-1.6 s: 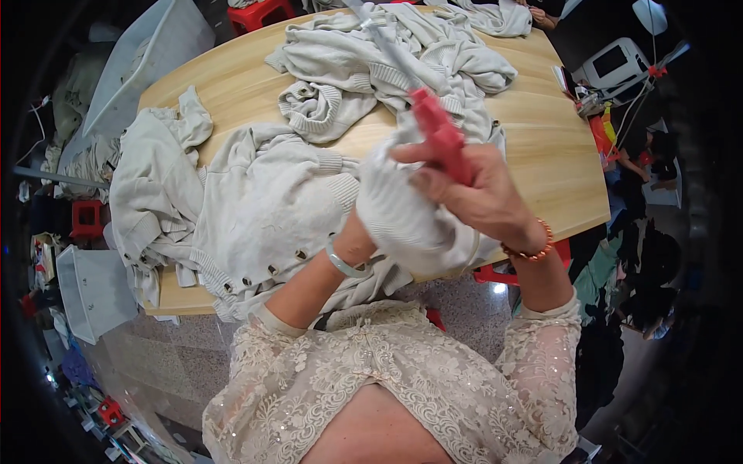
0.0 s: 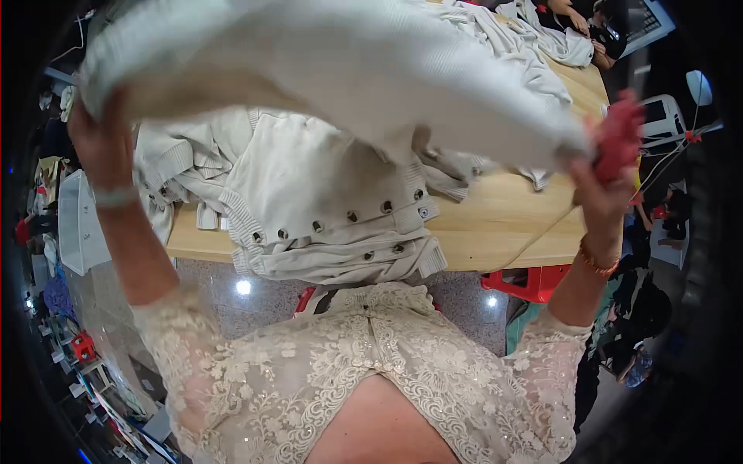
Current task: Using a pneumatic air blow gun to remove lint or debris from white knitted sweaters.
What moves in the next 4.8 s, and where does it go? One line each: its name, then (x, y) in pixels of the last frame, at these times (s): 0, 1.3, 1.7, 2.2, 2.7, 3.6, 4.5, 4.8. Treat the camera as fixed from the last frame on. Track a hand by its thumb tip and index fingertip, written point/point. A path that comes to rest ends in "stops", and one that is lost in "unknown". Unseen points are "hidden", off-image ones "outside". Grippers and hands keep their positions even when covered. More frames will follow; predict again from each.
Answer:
red air blow gun: (619, 133) (434, 199) (495, 184) (499, 207) (468, 230) (355, 239) (321, 251) (441, 240)
white knitted buttoned sweater: (337, 70) (330, 193) (341, 190) (359, 188) (355, 188) (341, 188) (342, 192) (346, 191)
left hand: (116, 83)/(108, 62) (222, 292)/(216, 283) (238, 251)/(237, 245) (401, 233)/(414, 207) (420, 216)/(426, 188) (298, 227)/(287, 203) (267, 210)/(267, 197) (281, 220)/(278, 203)
right hand: (568, 161)/(587, 119) (437, 223)/(439, 212) (480, 207)/(485, 202) (501, 216)/(505, 203) (474, 242)/(479, 236) (367, 250)/(374, 240) (335, 265)/(338, 254) (433, 254)/(442, 248)

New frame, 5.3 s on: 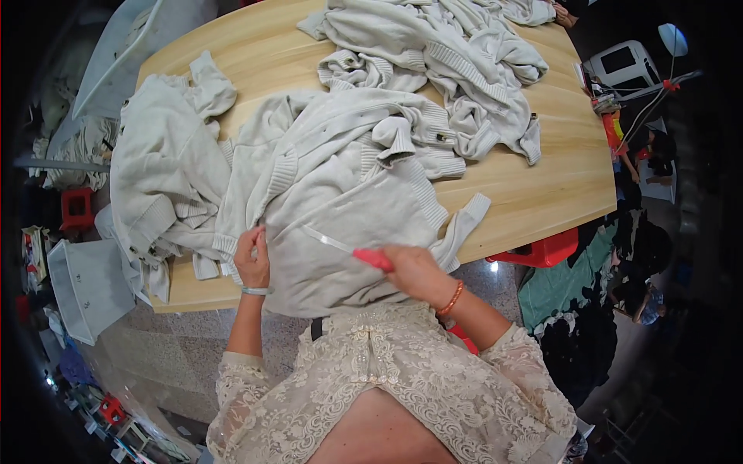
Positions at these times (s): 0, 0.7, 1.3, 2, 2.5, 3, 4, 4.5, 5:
red air blow gun: (371, 258) (402, 100) (460, 102) (391, 251) (347, 281) (361, 281) (436, 258) (456, 255) (471, 253)
white knitted buttoned sweater: (346, 203) (351, 190) (318, 198) (320, 205) (319, 205) (324, 199) (332, 204) (337, 195) (337, 192)
left hand: (262, 234)/(261, 226) (284, 180)/(280, 167) (148, 255)/(141, 246) (262, 269)/(252, 258) (263, 272)/(255, 265) (293, 263)/(289, 259) (354, 239)/(354, 231) (389, 229)/(391, 217) (419, 218)/(425, 199)
right hand: (387, 269)/(385, 258) (399, 119)/(410, 114) (461, 127)/(457, 103) (397, 258)/(397, 243) (356, 293)/(350, 276) (375, 291)/(373, 276) (438, 271)/(443, 261) (460, 268)/(463, 260) (473, 264)/(475, 258)

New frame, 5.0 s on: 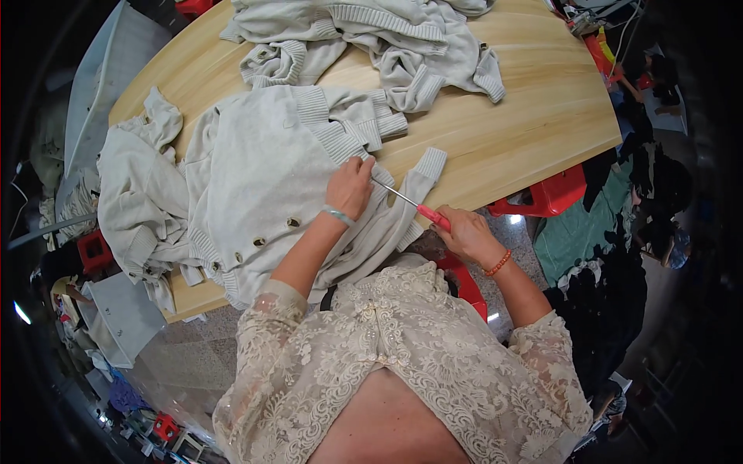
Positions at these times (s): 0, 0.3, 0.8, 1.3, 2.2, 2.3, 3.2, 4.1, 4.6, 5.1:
red air blow gun: (432, 216) (429, 217) (427, 199) (413, 147) (297, 137) (302, 147) (296, 132) (328, 154) (305, 191) (343, 177)
white knitted buttoned sweater: (279, 180) (280, 179) (282, 178) (274, 178) (278, 225) (277, 225) (285, 251) (313, 284) (309, 288) (306, 285)
white knitted buttoned sweater: hidden hidden hidden hidden hidden hidden (270, 204) (335, 245) (348, 247) (346, 241)
left hand: (370, 187)/(371, 165) (361, 182)/(362, 176) (284, 129)/(261, 101) (264, 152)/(257, 124) (291, 273)/(309, 248) (286, 274)/(303, 247) (301, 263)/(316, 231) (305, 235)/(324, 224) (295, 242)/(325, 227) (289, 235)/(322, 215)
right hand: (435, 229)/(439, 221) (436, 229)/(440, 220) (435, 206)/(433, 195) (414, 152)/(412, 137) (309, 168)/(309, 144) (311, 175)/(314, 158) (301, 168)/(310, 139) (321, 190)/(320, 192) (321, 210)/(317, 188) (360, 204)/(355, 179)

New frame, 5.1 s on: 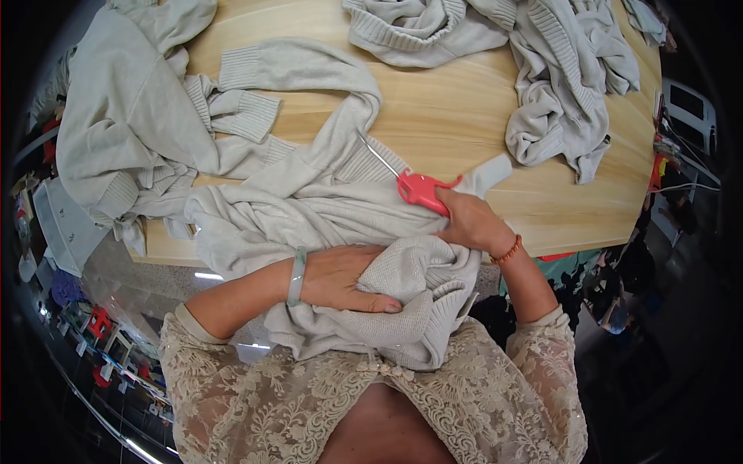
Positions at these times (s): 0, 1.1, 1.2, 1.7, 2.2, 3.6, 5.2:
red air blow gun: (423, 191) (419, 155) (398, 109) (512, 171) (531, 225) (640, 256) (576, 216)
white knitted buttoned sweater: (360, 319) (353, 183) (346, 186) (362, 189) stops
white knitted buttoned sweater: hidden hidden outside outside (470, 2) (571, 43) (378, 30)
left hand: (397, 314)/(413, 265) (298, 157)/(301, 95) (292, 151)/(277, 108) (371, 102)/(384, 64) (503, 137)/(508, 130) unknown
right hand: (431, 235)/(435, 202) (403, 196)/(428, 164) (392, 149)/(417, 124) (498, 186)/(502, 189) (520, 227)/(520, 224) (629, 248)/(641, 238) (537, 203)/(543, 201)

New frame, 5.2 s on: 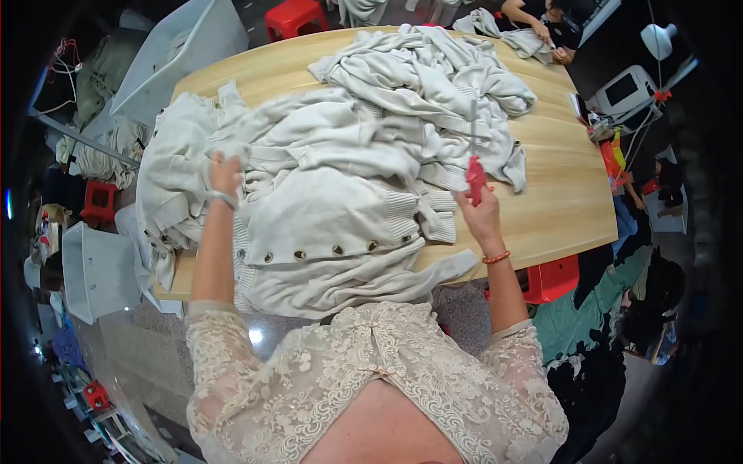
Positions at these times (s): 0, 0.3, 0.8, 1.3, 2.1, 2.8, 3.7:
red air blow gun: (475, 179) (395, 154) (386, 131) (474, 117) (447, 199) (424, 259) (315, 276)
white knitted buttoned sweater: (325, 137) (308, 137) (299, 136) (295, 162) (298, 200) (300, 209) (297, 214)
left hand: (201, 170)/(200, 156) (287, 167)/(286, 141) (297, 167)/(301, 155) (148, 204)/(156, 187) (321, 259)/(320, 239) (369, 249)/(366, 217) (274, 269)/(256, 245)
right hand: (437, 184)/(445, 183) (390, 169)/(392, 160) (386, 149)/(394, 144) (465, 140)/(458, 127) (454, 205)/(458, 195) (430, 270)/(433, 262) (329, 281)/(334, 271)

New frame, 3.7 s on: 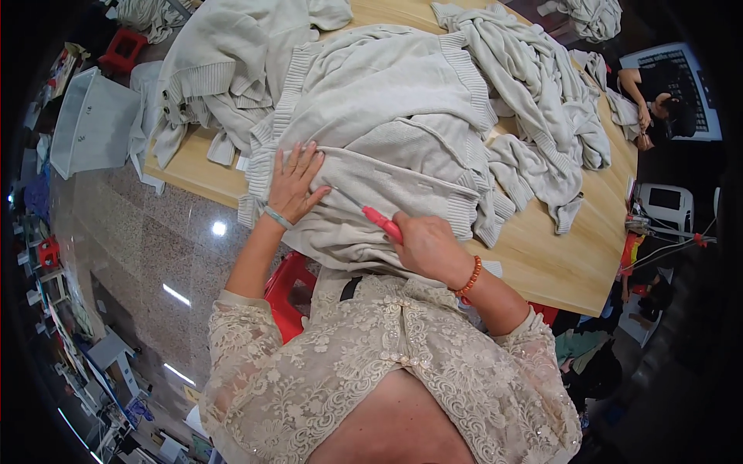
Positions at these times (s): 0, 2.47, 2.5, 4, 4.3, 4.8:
red air blow gun: (382, 223) (477, 31) (491, 31) (493, 53) (553, 221) (450, 249)
white knitted buttoned sweater: (377, 145) (379, 102) (383, 101) (390, 128) (400, 155) (381, 156)
left hand: (326, 188)/(322, 154) (279, 73)/(284, 61) (276, 70)/(281, 58) (260, 172)/(261, 155) (274, 189)/(285, 173) (285, 189)/(286, 179)
right hand: (394, 235)/(404, 229) (475, 49)/(482, 54) (484, 48)/(494, 54) (483, 74)/(489, 76) (549, 231)/(554, 227) (460, 254)/(460, 236)

